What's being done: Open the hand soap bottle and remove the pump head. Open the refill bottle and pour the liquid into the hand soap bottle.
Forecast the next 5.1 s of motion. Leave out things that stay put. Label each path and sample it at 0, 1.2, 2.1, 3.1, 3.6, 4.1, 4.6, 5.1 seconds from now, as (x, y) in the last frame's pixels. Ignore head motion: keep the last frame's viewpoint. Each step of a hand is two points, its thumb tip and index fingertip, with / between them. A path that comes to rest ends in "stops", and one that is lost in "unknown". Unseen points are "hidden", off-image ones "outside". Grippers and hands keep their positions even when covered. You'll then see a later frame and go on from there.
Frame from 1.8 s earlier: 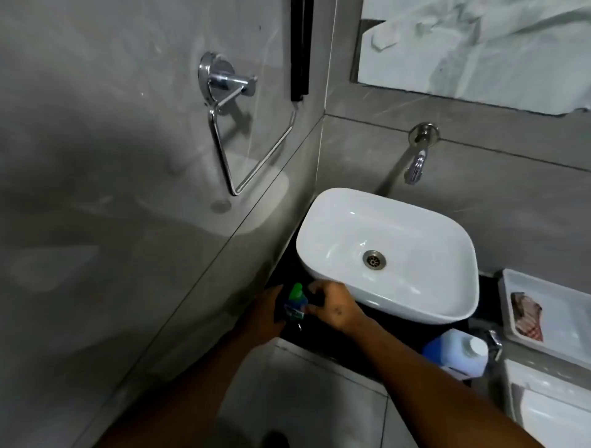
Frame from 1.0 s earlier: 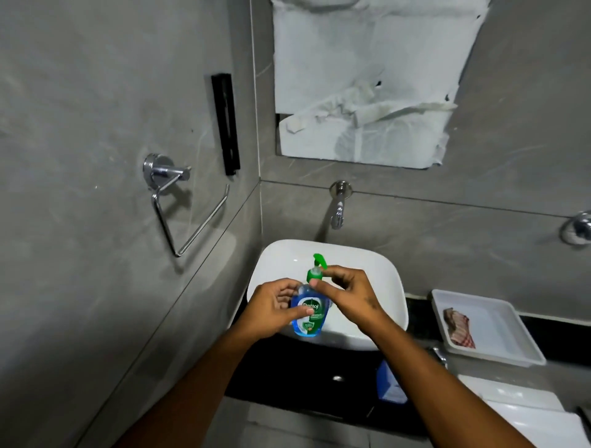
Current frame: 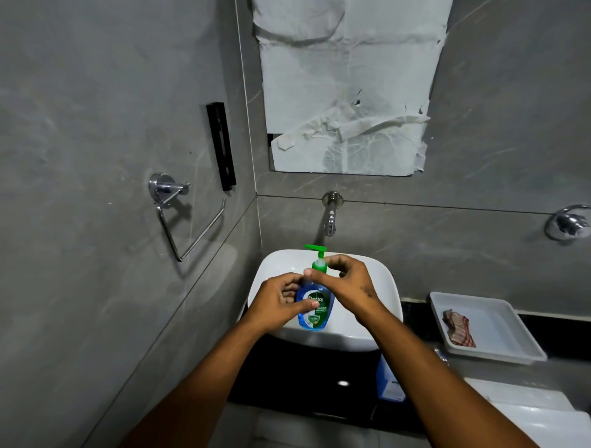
blue hand soap bottle: (315, 305) (308, 305) (297, 316) (237, 359) (257, 361) (260, 369) stops
green pump head with tube: (319, 260) (320, 248) (340, 212) (279, 358) (284, 358) (289, 358) stops
translucent refill bottle: (390, 381) (390, 381) (390, 381) (390, 381) (390, 381) (390, 381) (390, 381) (402, 376)
left hand: (316, 303)/(309, 282) (310, 307)/(302, 286) (298, 319)/(292, 298) (240, 369)/(233, 344) (255, 382)/(253, 355) (257, 389)/(257, 366) (330, 360)/(324, 323) (403, 386)/(391, 363)
right hand: (308, 268)/(318, 258) (311, 257)/(315, 249) (337, 219)/(349, 210) (294, 359)/(290, 360) (272, 378)/(265, 358) (277, 384)/(270, 366) (386, 351)/(384, 337) (404, 354)/(413, 353)

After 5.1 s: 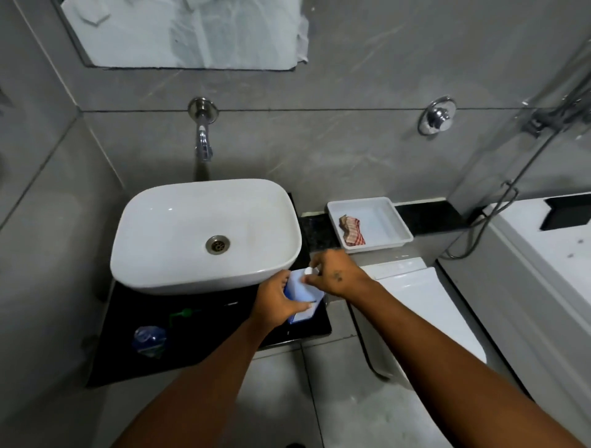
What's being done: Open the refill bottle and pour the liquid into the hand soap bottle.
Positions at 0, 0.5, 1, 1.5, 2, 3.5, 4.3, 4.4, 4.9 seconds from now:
blue hand soap bottle: (151, 341) (151, 341) (151, 341) (151, 341) (151, 341) (150, 339) (213, 265) stops
translucent refill bottle: (304, 296) (282, 259) (263, 268) (261, 271) (261, 297) (266, 307) (277, 227) (276, 224) (278, 220)
white bottle cap: (310, 272) (293, 255) (266, 227) (278, 209) (308, 301) (296, 311) stops
left hand: (306, 305)/(293, 286) (288, 265)/(271, 237) (269, 277)/(250, 243) (265, 284)/(248, 251) (267, 311)/(251, 276) (157, 358)/(144, 332) (221, 270)/(212, 235) stops
right hand: (303, 278)/(312, 274) (269, 223)/(291, 199) (260, 240)/(245, 215) (277, 225)/(260, 197) (308, 312)/(309, 300) (270, 330)/(266, 291) (274, 244)/(261, 187) (273, 238)/(260, 178) (274, 237)/(256, 179)

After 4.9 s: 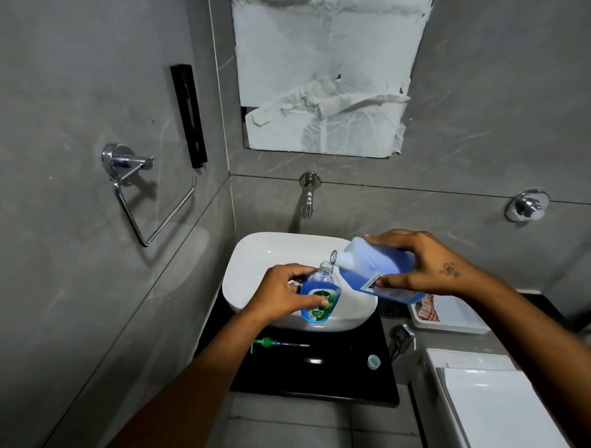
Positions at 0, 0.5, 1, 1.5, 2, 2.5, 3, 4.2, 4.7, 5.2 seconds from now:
blue hand soap bottle: (320, 297) (322, 298) (322, 297) (318, 299) (319, 301) (319, 301) (319, 299) (320, 297) (311, 310) (296, 321)
translucent refill bottle: (379, 270) (380, 264) (380, 262) (382, 258) (383, 255) (383, 254) (383, 254) (373, 278) (359, 344) (358, 348)
left hand: (330, 299)/(325, 273) (332, 300)/(326, 273) (330, 300)/(326, 276) (326, 303)/(322, 280) (327, 305)/(321, 281) (327, 306)/(321, 281) (329, 305)/(324, 279) (328, 301)/(323, 277) (316, 319)/(310, 294) (302, 330)/(294, 305)
right hand: (377, 281)/(365, 236) (378, 277)/(364, 234) (380, 275)/(366, 233) (382, 272)/(368, 230) (385, 271)/(369, 227) (385, 270)/(370, 225) (384, 269)/(368, 226) (368, 293)/(359, 248) (373, 361)/(364, 329) (363, 366)/(369, 316)

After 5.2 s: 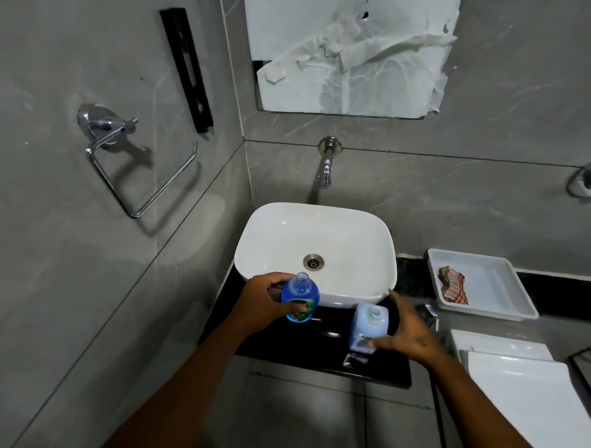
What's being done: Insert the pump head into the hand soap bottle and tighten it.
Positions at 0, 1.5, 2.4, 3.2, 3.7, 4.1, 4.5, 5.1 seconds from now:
blue hand soap bottle: (300, 298) (290, 287) (306, 277) stops
green pump head with tube: hidden (300, 176) (308, 237) (312, 232) (314, 234) (313, 235) (312, 233) (308, 240)
left hand: (305, 308)/(299, 281) (294, 297)/(291, 271) (312, 277)/(309, 253) (313, 273)/(310, 248) (315, 273)/(312, 249) (314, 272)/(311, 249) (313, 271)/(310, 248) (312, 275)/(310, 254)
right hand: (372, 347)/(384, 296) (297, 187)/(306, 167) (307, 248)/(307, 229) (305, 247)/(310, 227) (302, 246)/(309, 228) (300, 249)/(309, 236) (303, 246)/(312, 233) (310, 233)/(297, 226)

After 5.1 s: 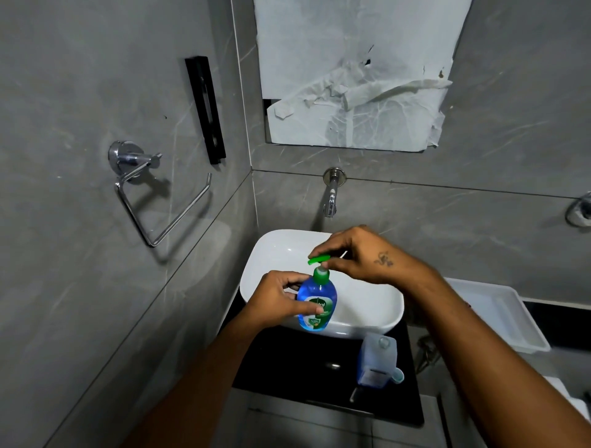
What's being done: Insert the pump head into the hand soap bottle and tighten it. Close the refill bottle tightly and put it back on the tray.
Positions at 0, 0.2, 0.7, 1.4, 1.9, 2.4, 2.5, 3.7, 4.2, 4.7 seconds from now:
blue hand soap bottle: (317, 305) (316, 309) (299, 316) (256, 342) stops
green pump head with tube: (320, 270) (320, 274) (302, 287) (252, 327) stops
translucent refill bottle: (377, 361) (377, 361) (377, 361) (377, 361) (377, 361) (377, 361) (377, 361) (398, 329) (392, 333) (386, 331)
white bottle cap: (397, 375) (397, 375) (397, 375) (397, 375) (397, 375) (397, 375) (397, 375) (411, 282) (408, 293) (402, 290)
left hand: (322, 305)/(319, 283) (321, 310)/(319, 288) (305, 321)/(302, 297) (254, 357)/(253, 331) (251, 359)/(250, 331) (315, 403)/(308, 375) (347, 390)/(338, 354) (407, 338)/(394, 299) (401, 343)/(387, 301) (393, 339)/(377, 296)
right hand: (321, 262)/(308, 255) (324, 264)/(309, 261) (322, 317)/(309, 284) (272, 348)/(265, 334) (269, 351)/(266, 334) (381, 424)/(386, 425) (401, 400)/(405, 399) (411, 289)/(407, 271) (405, 300)/(407, 279) (402, 294)/(402, 279)

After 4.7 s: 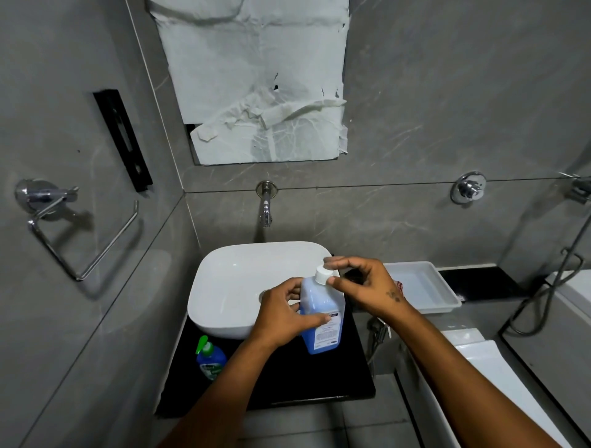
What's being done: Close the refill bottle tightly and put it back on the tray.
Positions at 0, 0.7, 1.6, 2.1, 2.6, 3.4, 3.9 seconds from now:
translucent refill bottle: (322, 314) (318, 310) (313, 303) (313, 301) (333, 283) (438, 260) (434, 264)
white bottle cap: (326, 274) (321, 269) (317, 268) (317, 268) (338, 256) (440, 251) (436, 259)
left hand: (328, 318)/(310, 285) (324, 310)/(305, 278) (316, 306)/(301, 273) (316, 304)/(302, 273) (338, 292)/(326, 262) (443, 268)/(428, 255) (438, 277)/(425, 263)
right hand: (327, 278)/(325, 265) (320, 275)/(318, 261) (311, 275)/(310, 250) (310, 277)/(306, 259) (361, 279)/(362, 269) (448, 266)/(441, 268) (444, 274)/(440, 274)

